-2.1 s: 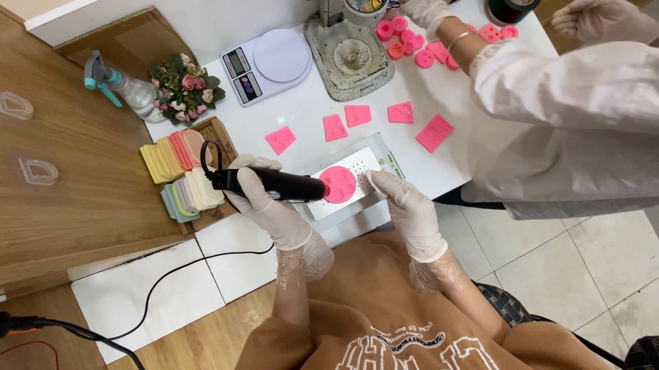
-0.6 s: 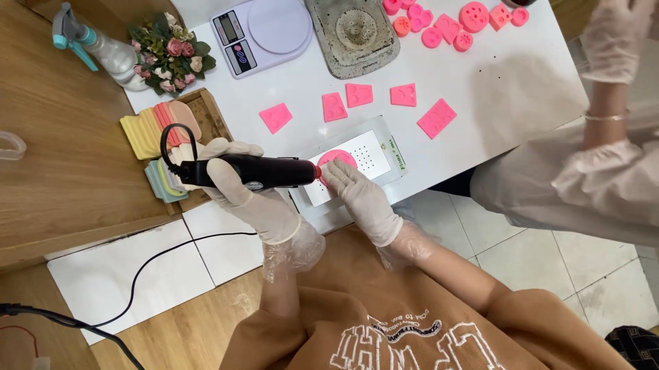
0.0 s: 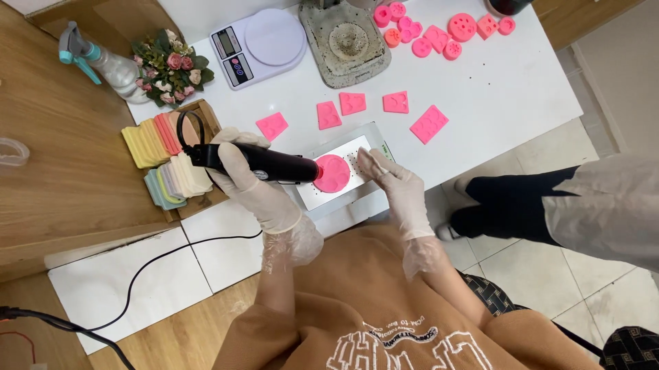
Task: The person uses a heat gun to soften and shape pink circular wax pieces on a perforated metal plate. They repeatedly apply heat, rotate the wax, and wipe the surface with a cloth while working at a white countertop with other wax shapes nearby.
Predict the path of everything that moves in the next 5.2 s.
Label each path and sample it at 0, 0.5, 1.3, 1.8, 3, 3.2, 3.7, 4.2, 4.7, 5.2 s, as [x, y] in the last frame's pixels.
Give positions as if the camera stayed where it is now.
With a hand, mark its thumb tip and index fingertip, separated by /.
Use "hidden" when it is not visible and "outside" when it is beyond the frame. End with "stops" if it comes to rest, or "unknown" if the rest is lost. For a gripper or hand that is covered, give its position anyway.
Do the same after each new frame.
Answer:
black heat gun with red nozzle: [257, 162] [297, 152] [370, 264] [420, 219] [431, 203] [432, 204] [437, 206] [435, 209] [436, 205] [446, 227]
round pink mold: [331, 173] [331, 173] [331, 173] [331, 173] [331, 173] [331, 173] [331, 173] [331, 173] [331, 173] [338, 187]
white wiping tissue: [362, 162] [367, 158] [349, 179] [395, 148] [401, 140] [404, 140] [402, 144] [403, 145] [401, 148] [351, 186]
left hand: [222, 147]/[231, 139] [281, 133]/[280, 126] [406, 279]/[390, 267] [457, 227]/[460, 220] [467, 202]/[473, 192] [468, 204]/[473, 193] [472, 204]/[478, 193] [473, 206]/[477, 196] [471, 202]/[476, 192] [484, 227]/[489, 220]
right hand: [372, 167]/[370, 152] [381, 158]/[375, 148] [371, 192]/[343, 177] [408, 154]/[398, 141] [415, 143]/[400, 133] [417, 143]/[403, 133] [415, 147]/[402, 139] [415, 148]/[402, 139] [416, 152]/[403, 142] [377, 195]/[349, 187]

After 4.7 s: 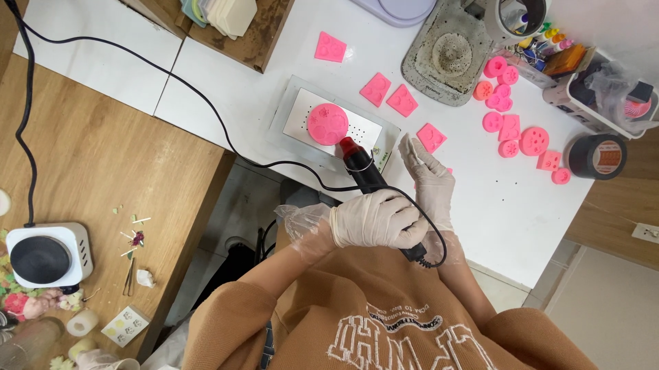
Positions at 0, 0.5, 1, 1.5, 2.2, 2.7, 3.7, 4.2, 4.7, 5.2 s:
black heat gun with red nozzle: [383, 199] [373, 217] [379, 205] [380, 201] [377, 213] [374, 213] [373, 213] [374, 214] [376, 198] [378, 194]
white wiping tissue: [405, 145] [340, 126] [401, 121] [397, 134] [350, 125] [351, 123] [347, 122] [347, 120] [375, 113] [375, 120]
left hand: [409, 223]/[421, 218] [399, 245]/[408, 241] [404, 228]/[408, 229] [407, 220]/[413, 219] [400, 238]/[410, 235] [398, 236]/[410, 234] [400, 234]/[408, 233] [400, 236]/[409, 233] [404, 217]/[408, 217] [402, 215]/[410, 211]
right hand: [412, 159]/[410, 143] [350, 155]/[338, 124] [409, 143]/[402, 116] [402, 147]/[398, 128] [360, 150]/[346, 124] [361, 148]/[348, 124] [360, 146]/[347, 123] [357, 144]/[346, 118] [386, 134]/[370, 108] [385, 138]/[372, 116]

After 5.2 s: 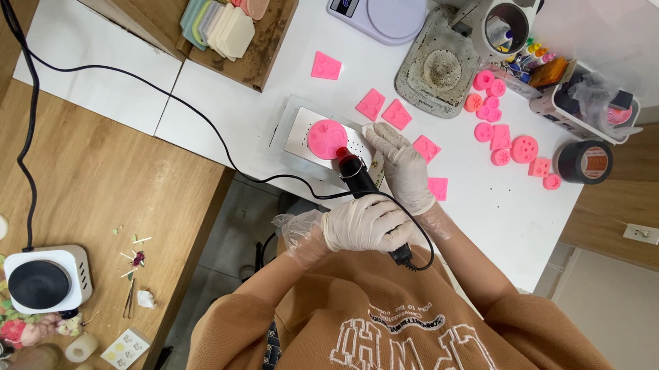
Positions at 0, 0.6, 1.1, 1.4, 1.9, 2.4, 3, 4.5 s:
black heat gun with red nozzle: [373, 206] [375, 212] [370, 224] [370, 225] [297, 121] [267, 52] [266, 38] [281, 17]
round pink mold: [326, 139] [326, 139] [328, 139] [329, 139] [333, 139] [324, 128] [328, 118] [327, 120]
white wiping tissue: [369, 134] [353, 137] [343, 141] [340, 140] [371, 133] [327, 118] [349, 112] [375, 119]
left hand: [397, 226]/[404, 222] [400, 232]/[406, 230] [394, 248]/[403, 242] [393, 249]/[405, 243] [317, 115]/[307, 103] [268, 30]/[261, 19] [258, 8]/[260, 0] outside
right hand: [378, 151]/[365, 131] [371, 158]/[352, 135] [361, 167]/[339, 143] [361, 160]/[339, 137] [376, 141]/[369, 123] [343, 150]/[327, 110] [347, 140]/[346, 106] [374, 137]/[378, 114]

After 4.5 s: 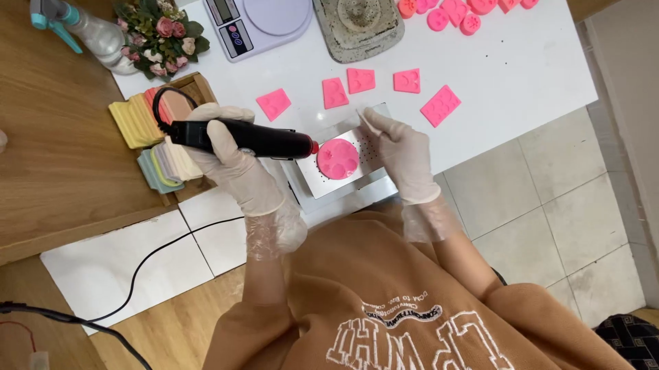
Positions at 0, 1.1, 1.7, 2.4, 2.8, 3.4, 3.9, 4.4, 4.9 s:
black heat gun with red nozzle: [244, 139] [254, 140] [253, 141] [251, 142] [248, 141] [236, 155] [227, 161] [235, 165] [232, 168]
white wiping tissue: [366, 119] [367, 144] [376, 157] [386, 151] [376, 155] [335, 149] [327, 148] [327, 145] [344, 141]
left hand: [211, 122]/[213, 112] [224, 121]/[224, 113] [223, 122]/[222, 115] [222, 120]/[218, 117] [220, 119]/[221, 118] [206, 137]/[204, 131] [192, 148]/[195, 144] [204, 150]/[200, 140] [200, 155]/[201, 144]
right hand: [378, 133]/[364, 113] [374, 149]/[361, 135] [388, 147]/[381, 142] [371, 163]/[377, 149] [381, 150]/[375, 142] [338, 156]/[337, 146] [338, 165]/[320, 147] [341, 161]/[320, 142] [362, 168]/[335, 139]

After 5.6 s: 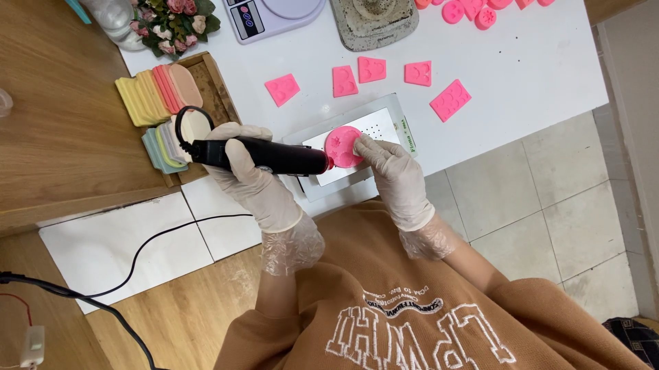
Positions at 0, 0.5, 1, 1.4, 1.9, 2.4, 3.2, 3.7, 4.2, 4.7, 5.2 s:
black heat gun with red nozzle: [263, 157] [243, 159] [241, 158] [259, 155] [286, 151] [287, 148] [284, 147] [294, 144] [291, 144] [275, 147] [257, 153]
round pink mold: [344, 147] [347, 138] [347, 130] stops
white wiping tissue: [360, 145] [338, 156] [331, 142] [383, 129] [377, 141] [377, 147] [474, 252] outside [443, 226] [363, 143] [380, 131]
left hand: [232, 144]/[233, 133] [202, 155]/[205, 140] [199, 154]/[201, 134] [217, 151]/[221, 134] [258, 148]/[254, 134] [260, 146]/[263, 132] [252, 144]/[255, 125] [256, 137]/[272, 122] [257, 142]/[263, 124] [243, 142]/[250, 125] [220, 151]/[228, 135]
right hand: [373, 162]/[355, 140] [344, 172]/[327, 152] [335, 158]/[323, 134] [386, 136]/[383, 120] [381, 154]/[375, 138] [381, 159]/[376, 143] unknown

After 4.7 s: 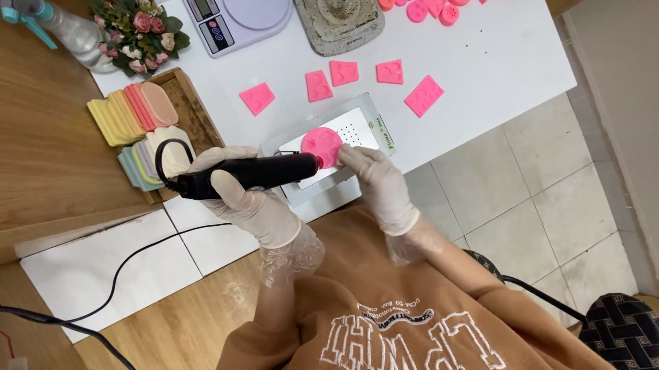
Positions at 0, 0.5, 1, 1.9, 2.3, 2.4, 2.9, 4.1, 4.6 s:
black heat gun with red nozzle: [249, 175] [232, 181] [221, 188] [232, 198] [232, 202] [231, 197] [225, 211] [263, 229] [231, 246]
round pink mold: [321, 146] [321, 146] [321, 148] [322, 148] [315, 154] [316, 148] [322, 139] [334, 156] [334, 156]
white wiping tissue: [343, 155] [359, 141] [339, 157] [310, 165] [315, 140] [321, 129] [307, 154] [419, 115] [420, 98]
left hand: [214, 176]/[223, 155] [193, 186]/[202, 165] [173, 198]/[187, 175] [183, 203]/[189, 179] [189, 207]/[196, 182] [187, 209]/[194, 184] [185, 229]/[185, 199] [234, 218]/[222, 211] [215, 210]/[195, 227]
right hand: [354, 170]/[336, 152] [358, 158]/[346, 142] [356, 176]/[332, 155] [321, 173]/[303, 151] [327, 158]/[307, 136] [328, 153]/[312, 132] [324, 173]/[304, 154] [425, 119]/[418, 109] [425, 102]/[416, 94]

